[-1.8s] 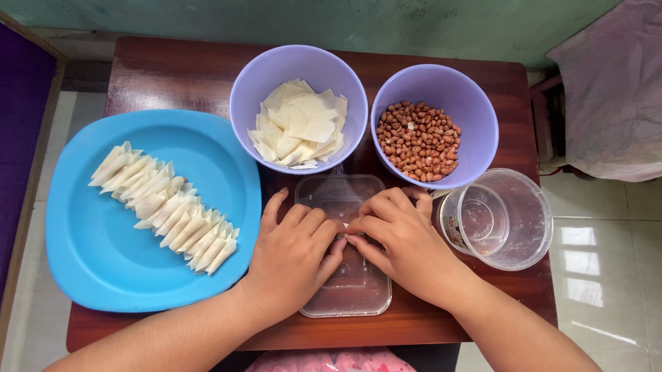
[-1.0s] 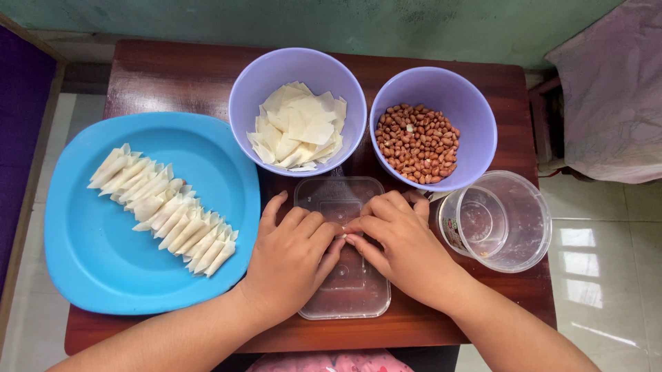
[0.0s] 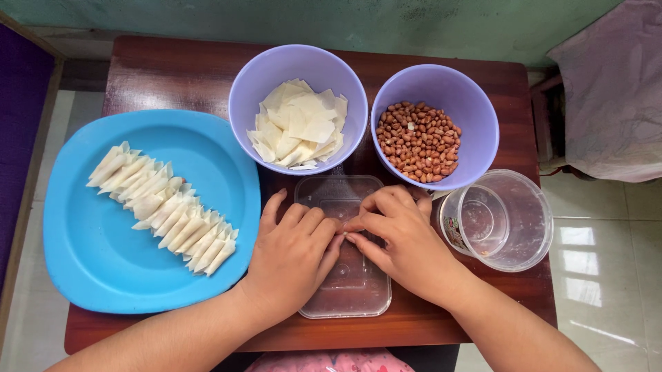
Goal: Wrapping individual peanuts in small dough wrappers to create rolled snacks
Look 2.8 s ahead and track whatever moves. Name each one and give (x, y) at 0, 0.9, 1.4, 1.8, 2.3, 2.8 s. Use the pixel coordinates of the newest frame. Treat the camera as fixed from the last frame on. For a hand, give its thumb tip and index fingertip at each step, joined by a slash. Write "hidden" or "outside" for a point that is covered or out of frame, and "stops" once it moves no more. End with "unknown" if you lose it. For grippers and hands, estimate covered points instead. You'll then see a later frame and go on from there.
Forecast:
left hand: (340, 232)/(329, 234) (339, 232)/(332, 232) (339, 232)/(333, 228) (340, 233)/(335, 227) (346, 232)/(343, 228) (347, 241)/(350, 231)

